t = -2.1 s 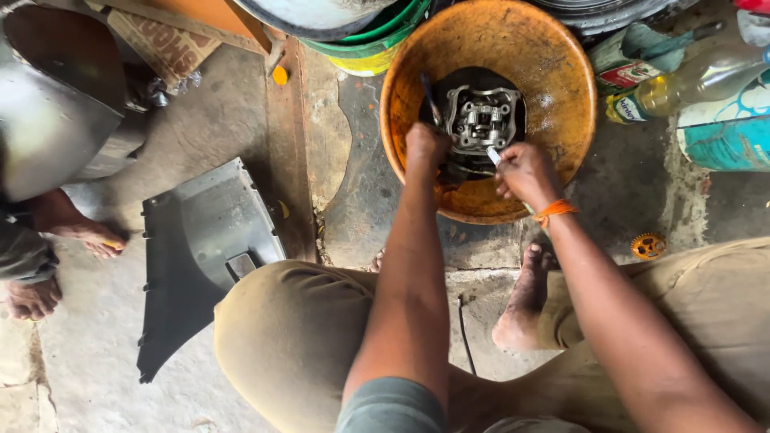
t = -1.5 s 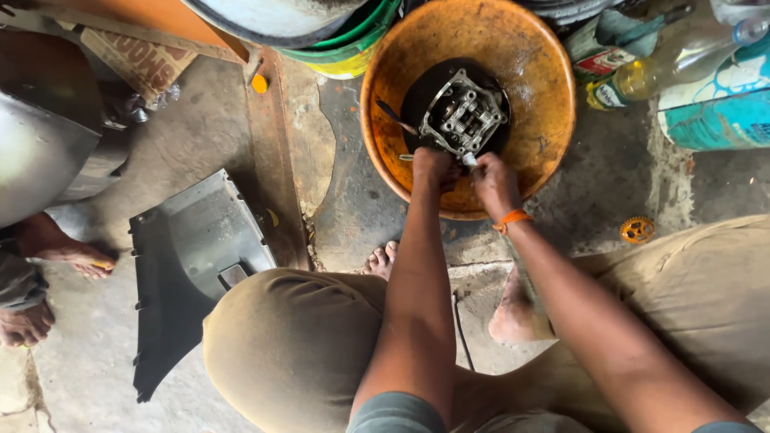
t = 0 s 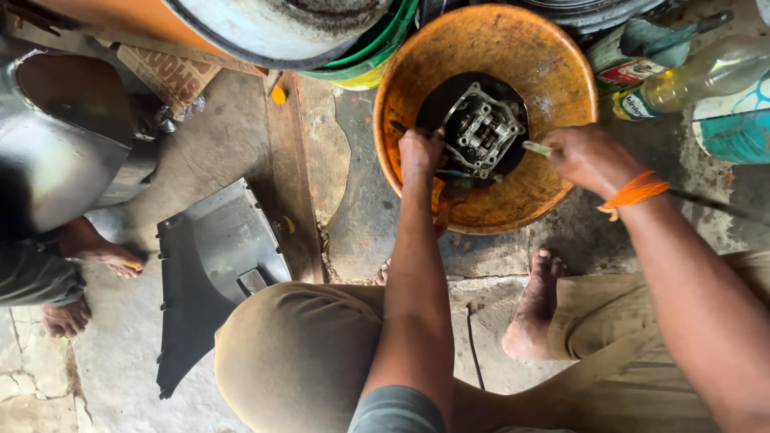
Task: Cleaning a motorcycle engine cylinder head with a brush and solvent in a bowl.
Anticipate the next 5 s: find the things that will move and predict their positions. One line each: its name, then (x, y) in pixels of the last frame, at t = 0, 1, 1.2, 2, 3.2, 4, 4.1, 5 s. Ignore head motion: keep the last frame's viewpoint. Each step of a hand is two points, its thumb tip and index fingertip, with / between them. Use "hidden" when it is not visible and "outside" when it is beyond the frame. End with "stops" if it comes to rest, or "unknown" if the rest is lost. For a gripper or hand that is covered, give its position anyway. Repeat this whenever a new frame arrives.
metal engine cylinder head: (482, 130) (486, 124) (489, 115) (485, 99) (507, 100) (496, 108) (500, 107) (533, 101)
paintbrush with orange and red handle: (445, 209) (445, 209) (445, 209) (469, 195) outside (665, 22) (676, 21) outside
long thin rod with green handle: (650, 185) (669, 191) (647, 191) (619, 218) stops
small thin dark blue tool: (415, 136) (421, 178) hidden hidden hidden hidden hidden hidden
left hand: (443, 129)/(438, 141) (456, 140)/(448, 143) (468, 127)/(462, 139) (451, 109)/(449, 92) (453, 116)/(459, 97) (469, 113)/(462, 107) (462, 111)/(465, 106) (470, 103)/(468, 80)
right hand: (553, 159)/(548, 152) (596, 151)/(598, 145) (613, 155)/(618, 149) (454, 201)/(444, 186) (543, 78)/(549, 76) (529, 86)/(535, 86) (540, 82)/(543, 99) (588, 73)/(581, 81)

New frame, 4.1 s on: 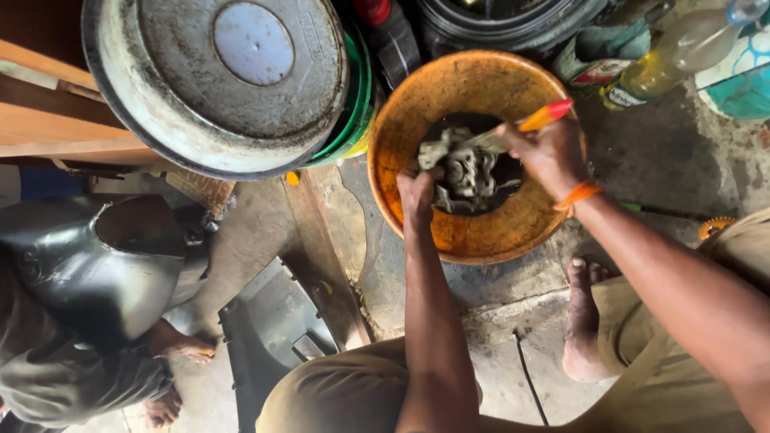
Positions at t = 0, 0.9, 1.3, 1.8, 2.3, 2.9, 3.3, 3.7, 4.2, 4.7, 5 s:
metal engine cylinder head: (461, 168) (455, 171) (441, 191) (440, 192) (435, 179) (443, 195) (440, 192) (439, 185) (443, 181) (438, 181) (429, 178)
paintbrush with orange and red handle: (517, 127) (545, 117) (540, 140) (564, 121) (544, 102) (554, 113) (551, 115) (509, 140) (517, 143) (535, 145) (509, 159)
left hand: (439, 170)/(442, 163) (428, 176)/(423, 152) (411, 205)/(409, 182) (403, 202)/(406, 199) (395, 190)/(397, 180) (409, 201)/(412, 186) (413, 201)/(413, 187) (415, 199)/(414, 182) (416, 197)/(414, 181) (416, 205)/(411, 177) (408, 206)/(402, 175)
right hand: (497, 131)/(509, 143) (526, 124)/(527, 129) (539, 152)/(532, 142) (552, 147)/(554, 156) (547, 112)/(534, 110) (538, 131)/(535, 131) (541, 133)/(537, 127) (511, 162)/(507, 149) (516, 162)/(517, 147) (534, 150)/(534, 142) (507, 167)/(504, 153)

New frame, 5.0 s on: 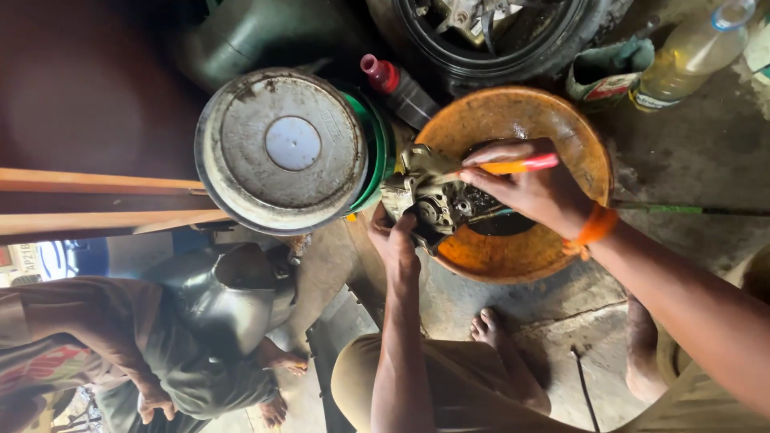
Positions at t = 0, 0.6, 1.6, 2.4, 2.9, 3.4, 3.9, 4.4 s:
paintbrush with orange and red handle: (491, 170) (534, 154) (525, 153) (487, 192) (491, 194) (494, 192) (489, 206) (530, 195)
left hand: (409, 220)/(405, 195) (409, 222)/(407, 198) (412, 218)/(412, 198) (403, 217)/(401, 215) (402, 216)/(408, 217) (401, 214)/(408, 215) (399, 209)/(413, 197) (403, 202)/(422, 181)
right hand: (470, 179)/(472, 167) (520, 167)/(533, 163) (491, 166)/(494, 157) (463, 200)/(472, 198) (462, 213)/(469, 202) (477, 204)/(482, 194) (474, 212)/(479, 201) (512, 190)/(520, 183)

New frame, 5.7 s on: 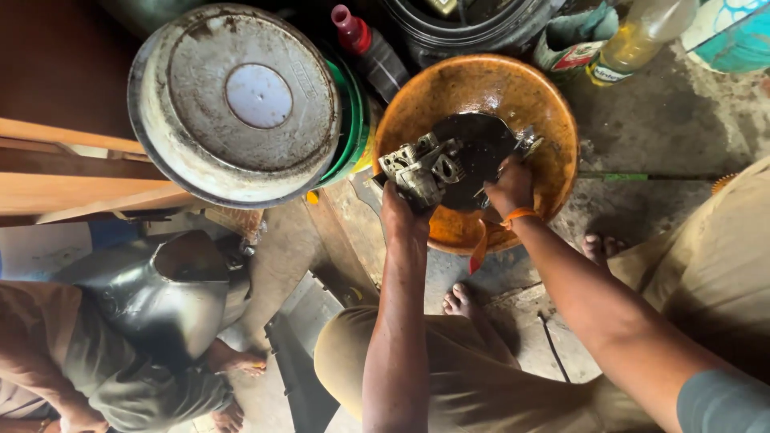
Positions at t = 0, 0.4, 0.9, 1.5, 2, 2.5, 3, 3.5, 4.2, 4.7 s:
metal engine cylinder head: (422, 172) (425, 170) (425, 167) (452, 184) (456, 184) (451, 179) (453, 172) stops
white and blue toothbrush: (484, 190) (482, 186) (479, 181) (508, 202) (509, 201) (521, 183) (509, 175) (504, 183) (522, 183) (515, 181)
left hand: (389, 180)/(412, 166) (391, 179)/(410, 167) (393, 180)/(410, 174) (425, 189)/(436, 169) (436, 197)/(447, 176) (434, 197)/(448, 180) (437, 189)/(451, 174) (436, 185)/(449, 170) (430, 183)/(445, 167) (423, 179)/(440, 157)
right hand: (489, 180)/(501, 166) (482, 175)/(487, 175) (485, 153)/(493, 151) (511, 185)/(509, 191) (498, 203)/(498, 206) (495, 206)/(495, 199) (490, 204)/(489, 184) (482, 202)/(481, 190) (481, 212)/(478, 192) (484, 203)/(482, 176)

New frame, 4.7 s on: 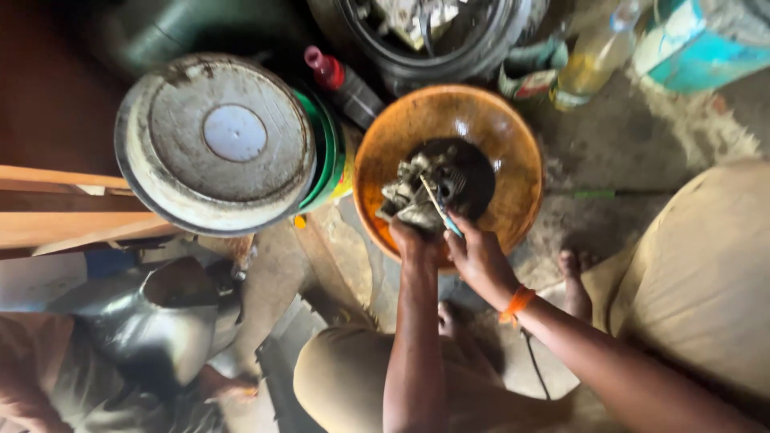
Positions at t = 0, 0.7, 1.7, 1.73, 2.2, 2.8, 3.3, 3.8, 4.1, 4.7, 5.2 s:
metal engine cylinder head: (423, 190) (425, 183) (423, 192) (421, 197) (422, 194) (426, 184) (430, 186) (425, 183) (451, 194) (435, 207) (448, 186)
white and blue toothbrush: (440, 207) (443, 186) (452, 209) (451, 205) (454, 204) (461, 176) (461, 175) (491, 198) (497, 161) (465, 180) (511, 186)
left hand: (400, 200)/(415, 179) (390, 198)/(408, 178) (403, 197)/(412, 178) (405, 198)/(415, 178) (409, 205)/(424, 184) (410, 200)/(421, 180) (401, 200)/(418, 180) (405, 196)/(428, 192) (416, 200)/(436, 211) (406, 198)/(419, 197) (425, 182)/(429, 193)
right hand: (452, 223)/(450, 197) (458, 211)/(459, 196) (476, 242)/(468, 205) (474, 238)/(467, 202) (465, 232)/(466, 203) (469, 224)/(469, 207) (483, 219)/(478, 195) (502, 219)/(500, 202) (498, 155)/(480, 168) (466, 190)/(463, 203) (515, 204)/(515, 204)

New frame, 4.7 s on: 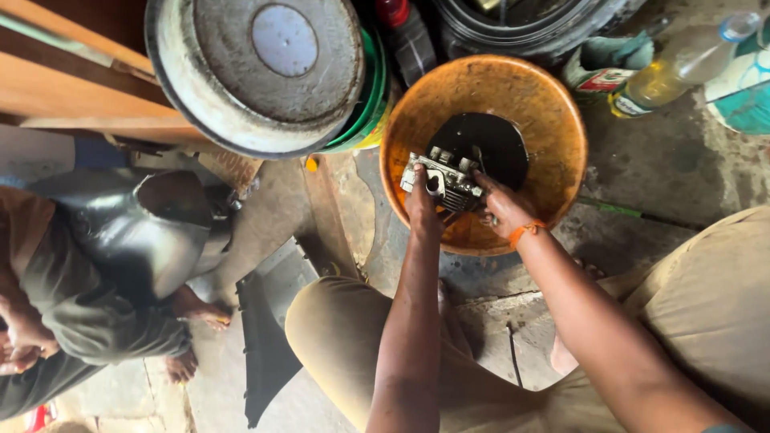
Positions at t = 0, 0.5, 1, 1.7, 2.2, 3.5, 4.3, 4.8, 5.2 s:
metal engine cylinder head: (443, 183) (461, 165) (469, 154) (466, 156) (467, 150) (468, 150) (464, 155) (467, 156) (469, 148)
white and blue toothbrush: (480, 162) (521, 180) (515, 189) (484, 186) (495, 176) (488, 160) (486, 172) (481, 175) hidden
left hand: (418, 165)/(430, 169) (439, 155)/(439, 168) (444, 143)/(446, 147) (443, 138)/(443, 152) (454, 140)/(452, 152) (446, 138)/(443, 145) (453, 140)/(447, 149) (460, 145)/(458, 154) (458, 139)/(454, 149)
right hand: (478, 172)/(471, 185) (520, 199)/(520, 200) (533, 195)/(535, 188) (500, 205)/(494, 190) (510, 203)/(505, 185) (499, 199)/(497, 179) (500, 210)/(496, 189) (475, 193)/(485, 205) (478, 192)/(485, 192)

